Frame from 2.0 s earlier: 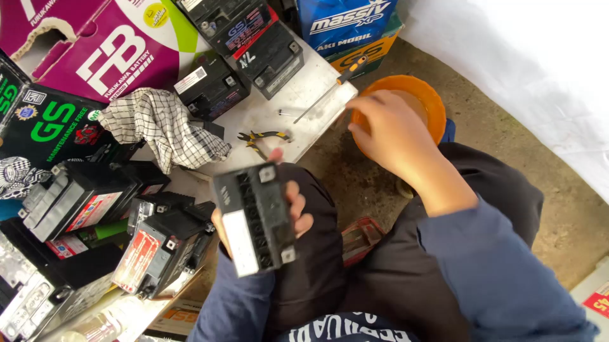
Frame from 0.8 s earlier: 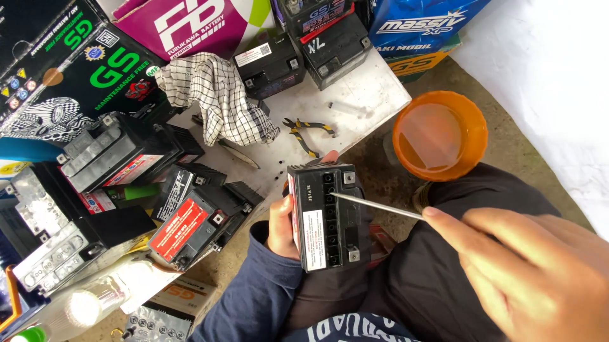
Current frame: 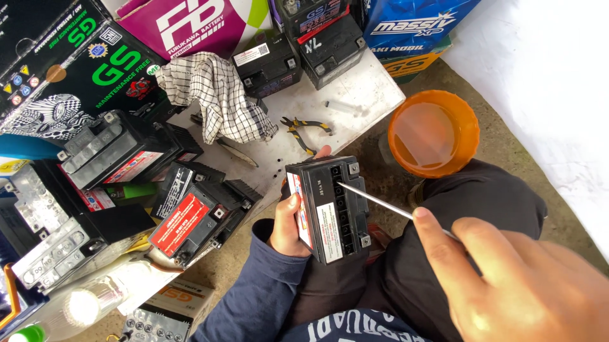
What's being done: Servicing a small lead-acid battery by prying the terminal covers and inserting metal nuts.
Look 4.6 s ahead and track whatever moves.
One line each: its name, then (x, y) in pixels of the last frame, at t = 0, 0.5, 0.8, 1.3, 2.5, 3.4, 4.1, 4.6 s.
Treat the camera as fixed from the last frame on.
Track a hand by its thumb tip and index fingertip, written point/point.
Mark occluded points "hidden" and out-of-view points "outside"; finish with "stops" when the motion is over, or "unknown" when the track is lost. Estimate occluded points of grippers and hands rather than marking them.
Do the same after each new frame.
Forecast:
small black battery with white label: (329, 209) (327, 207) (328, 208) (329, 211) (311, 201) (303, 208) (309, 204) (314, 209)
screwdriver with black and orange handle: (400, 211) (391, 205) (400, 206) (400, 195) (376, 94) (363, 80) (358, 101) (358, 101)
yellow and black cutting pliers: (303, 130) (303, 130) (303, 130) (303, 130) (303, 130) (303, 130) (295, 119) (371, 171)
left hand: (300, 196)/(328, 151) (298, 193)/(327, 149) (298, 193)/(327, 150) (300, 195)/(332, 152) (280, 184)/(331, 144) (271, 190)/(325, 148) (279, 187)/(316, 149) (281, 190)/(320, 152)
right hand: (461, 236)/(422, 211) (440, 234)/(413, 212) (453, 228)/(420, 206) (450, 203)/(415, 190) (371, 118)/(376, 104) (353, 107)/(361, 87) (307, 114)/(309, 106) (396, 156)/(388, 136)

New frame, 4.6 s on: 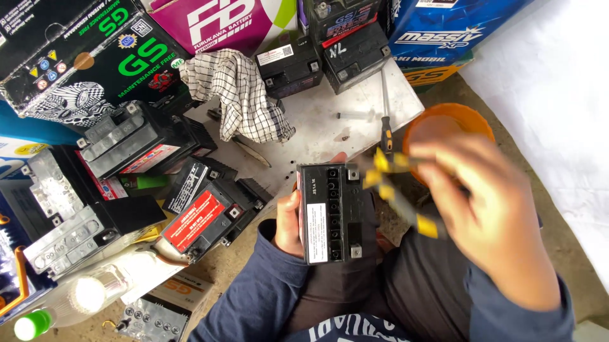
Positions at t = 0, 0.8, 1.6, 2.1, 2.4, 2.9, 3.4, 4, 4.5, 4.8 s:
small black battery with white label: (330, 214) (336, 218) (334, 214) (331, 215) (325, 214) (330, 213) (328, 210) (333, 210) (354, 251) (353, 285)
yellow and black cutting pliers: (398, 182) (387, 220) (388, 202) (381, 206) (407, 143) (310, 111) stops
left hand: (299, 192)/(339, 157) (306, 200)/(344, 158) (305, 194)/(342, 157) (303, 194)/(341, 158) (296, 195)/(341, 157) (298, 177)/(338, 163) (297, 173)/(337, 161) (303, 190)/(335, 188) (330, 231)/(359, 195) (328, 264)/(368, 222)
right hand: (424, 169)/(417, 148) (419, 214)/(406, 198) (411, 207)/(417, 200) (406, 209)/(408, 204) (436, 137)/(438, 127) (321, 98)/(316, 96) (339, 91)/(331, 81) (342, 173)/(337, 164) (379, 230)/(378, 223) (381, 279)/(380, 273)

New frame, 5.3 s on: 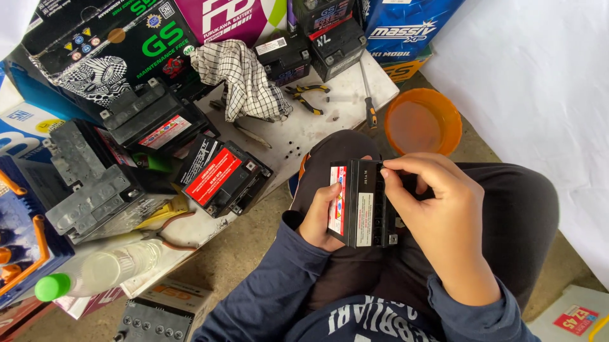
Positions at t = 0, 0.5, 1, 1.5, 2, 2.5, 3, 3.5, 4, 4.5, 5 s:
small black battery with white label: (363, 203) (355, 204) (338, 203) (328, 214) (330, 214) (329, 214) (330, 215) stops
left hand: (340, 182)/(368, 160) (333, 182)/(360, 161) (310, 184)/(330, 157) (303, 196)/(326, 168) (307, 197)/(329, 168) (304, 196)/(326, 166) (306, 197)/(327, 168) (305, 196)/(328, 168) (303, 198)/(326, 168) (305, 201)/(327, 169) (307, 202)/(327, 168)
right hand: (391, 170)/(388, 163) (381, 166)/(379, 161) (360, 153)/(360, 148) (352, 165)/(352, 163) (349, 174)/(351, 172) (346, 170)/(346, 169) (346, 172)/(347, 171) (350, 178)/(344, 171) (354, 185)/(343, 176) (358, 189)/(346, 181) (361, 189)/(349, 181)

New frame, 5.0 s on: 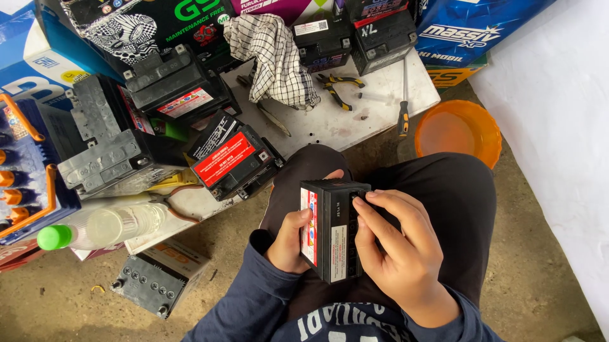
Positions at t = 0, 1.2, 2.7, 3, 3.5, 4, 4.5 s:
small black battery with white label: (333, 230) (332, 229) (333, 226) (332, 227) (320, 224) (313, 226) (319, 221)
checkered cloth: (272, 59) (272, 59) (272, 59) (272, 59) (272, 59) (285, 3) (317, 26)
left hand: (310, 210)/(340, 175) (310, 208)/(337, 172) (311, 206)/(337, 172) (311, 205)/(338, 172) (290, 203)/(333, 171) (284, 199)/(330, 174) (292, 203)/(335, 181)
right hand: (370, 213)/(358, 201) (369, 206)/(360, 194) (364, 197)/(356, 191) (367, 200)/(354, 190) (321, 97)/(334, 50) (311, 8)/outside (311, 48)/(307, 3)

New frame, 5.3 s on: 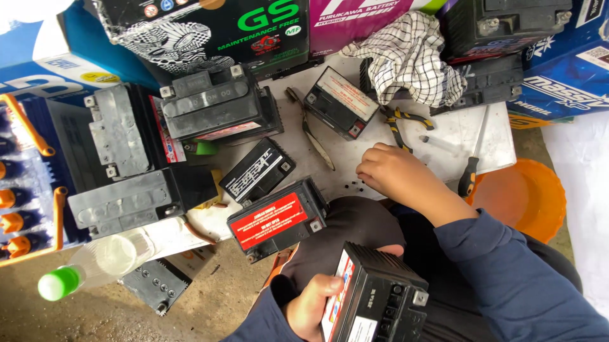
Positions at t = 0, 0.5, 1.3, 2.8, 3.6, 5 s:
small black battery with white label: (376, 299) (371, 315) (365, 285) (373, 294) (371, 291) outside
left hand: (340, 282)/(370, 295) (343, 281)/(393, 250) (340, 257)/(378, 267) (346, 268)/(388, 277) (343, 263)/(380, 279) outside
right hand: (359, 175)/(365, 178) (414, 191)/(416, 190) (422, 335)/(423, 334) outside outside (370, 189)/(367, 180)

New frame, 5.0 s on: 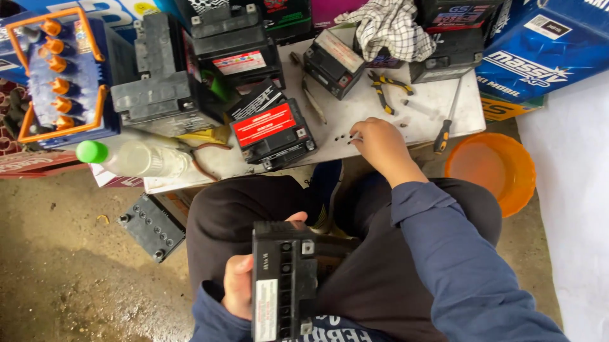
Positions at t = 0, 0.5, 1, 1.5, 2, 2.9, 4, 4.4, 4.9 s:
small black battery with white label: (284, 282) (269, 273) (256, 264) (264, 230) (269, 231) (270, 223) stops
left hand: (254, 259)/(295, 241) (244, 253)/(292, 221) (229, 248)/(275, 211) (235, 213)/(277, 186) (241, 216)/(282, 187) (240, 211)/(274, 177) (244, 211)/(274, 175) stops
right hand: (353, 141)/(351, 134) (351, 141)/(350, 139) (346, 132)/(352, 129) (269, 228)/(271, 226) (266, 223)/(267, 219) (269, 222)/(266, 218) (274, 221)/(270, 217) (276, 223)/(270, 219) (271, 221)/(266, 219)

